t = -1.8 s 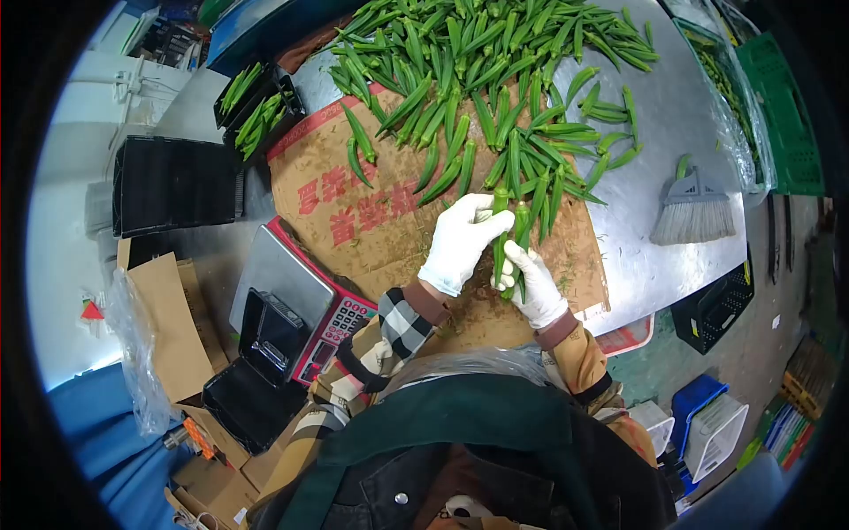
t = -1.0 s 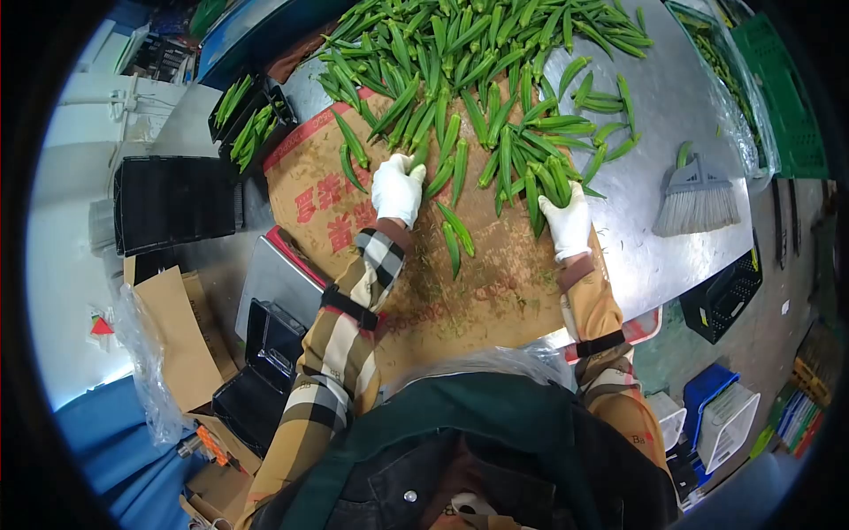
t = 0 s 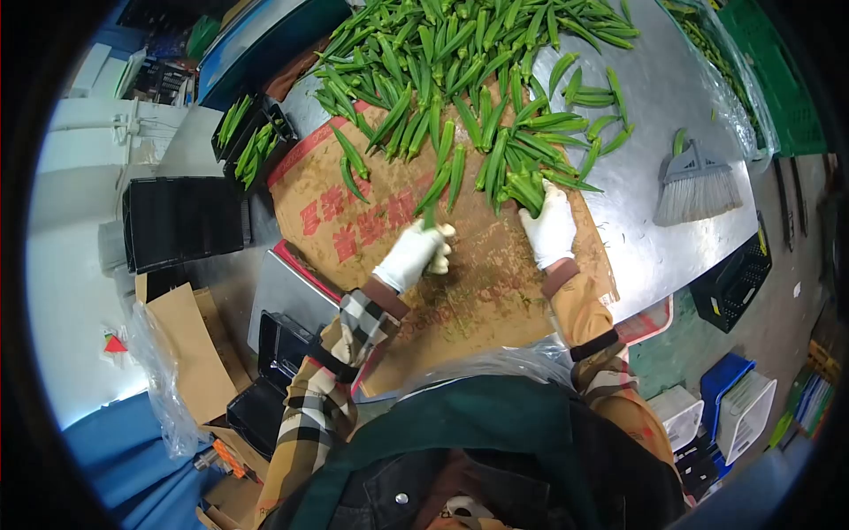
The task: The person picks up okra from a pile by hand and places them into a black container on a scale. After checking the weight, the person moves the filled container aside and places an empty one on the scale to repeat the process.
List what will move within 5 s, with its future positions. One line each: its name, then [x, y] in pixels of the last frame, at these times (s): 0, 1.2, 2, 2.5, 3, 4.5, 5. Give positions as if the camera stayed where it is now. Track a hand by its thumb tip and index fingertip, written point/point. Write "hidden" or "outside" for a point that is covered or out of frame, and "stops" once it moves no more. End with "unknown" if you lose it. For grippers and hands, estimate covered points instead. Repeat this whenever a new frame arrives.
bunch of okra: [527, 192] [557, 204] [591, 215] [579, 217] [506, 245] [276, 352] [276, 352]
small bunch of okra: [432, 238] [494, 162] [455, 192] [493, 200] [458, 277] hidden hidden
left hand: [439, 235]/[444, 229] [514, 184]/[487, 159] [473, 207]/[460, 198] [505, 206]/[499, 187] [435, 245]/[471, 232] [405, 395]/[408, 392] [404, 404]/[409, 401]
right hand: [526, 211]/[550, 180] [542, 210]/[554, 192] [572, 226]/[580, 209] [565, 234]/[574, 213] [502, 282]/[496, 236] [450, 321]/[452, 311] [306, 368]/[288, 356]

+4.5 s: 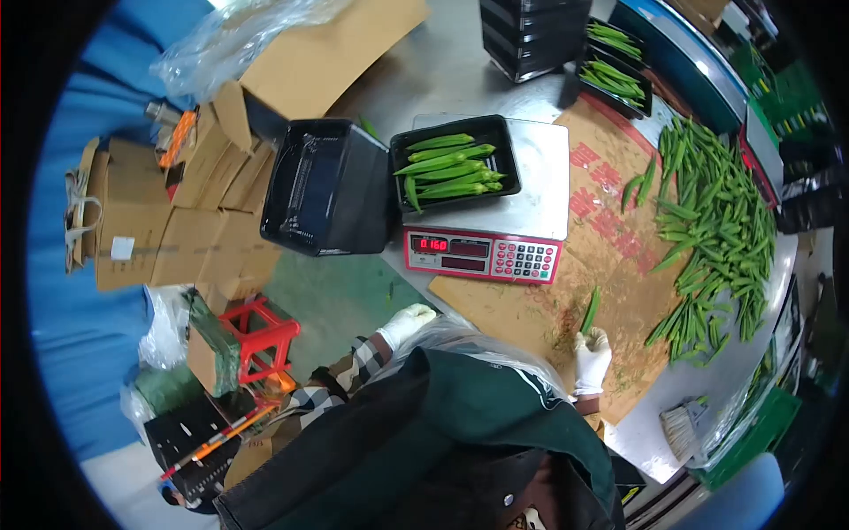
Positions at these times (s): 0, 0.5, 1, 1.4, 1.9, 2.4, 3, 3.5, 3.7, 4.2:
dark green okra pod: [391, 290] [391, 290] [391, 290] [391, 290] [391, 290] [377, 301] [382, 290] [398, 262] [401, 198] [393, 178]
left hand: [432, 316]/[431, 315] [421, 320]/[421, 322] [397, 338]/[397, 339] [358, 364]/[359, 366] [361, 301]/[358, 299] [377, 292]/[376, 294] [386, 309]/[385, 287] [393, 271]/[387, 250] [407, 211]/[400, 193] [405, 190]/[396, 176]
right hand: [576, 333]/[584, 329] [518, 237]/[522, 209] [454, 324]/[453, 309] [422, 304]/[415, 290] [431, 285]/[437, 291] [433, 272]/[440, 278] [429, 288]/[435, 293] [411, 303]/[420, 295] [473, 323]/[475, 316] [576, 347]/[578, 345]

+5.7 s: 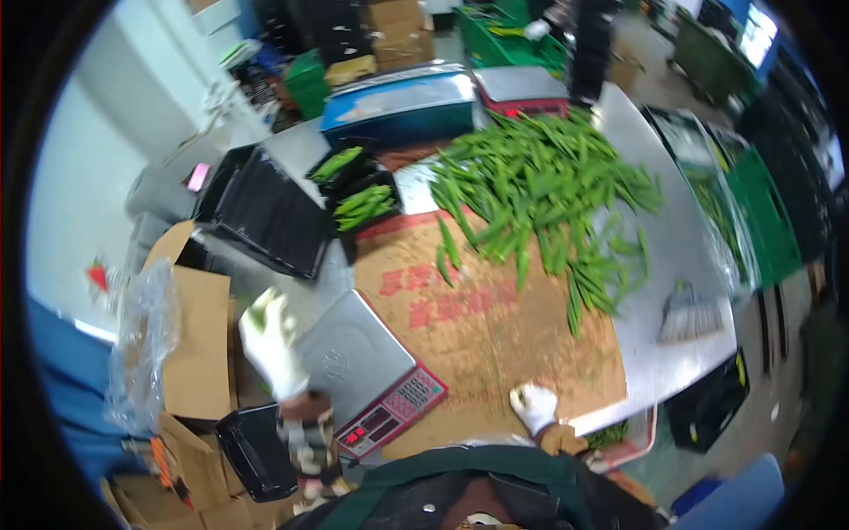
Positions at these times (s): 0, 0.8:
dark green okra pod: [256, 318] [208, 471]
left hand: [278, 301]/[273, 295] [231, 452]/[224, 451]

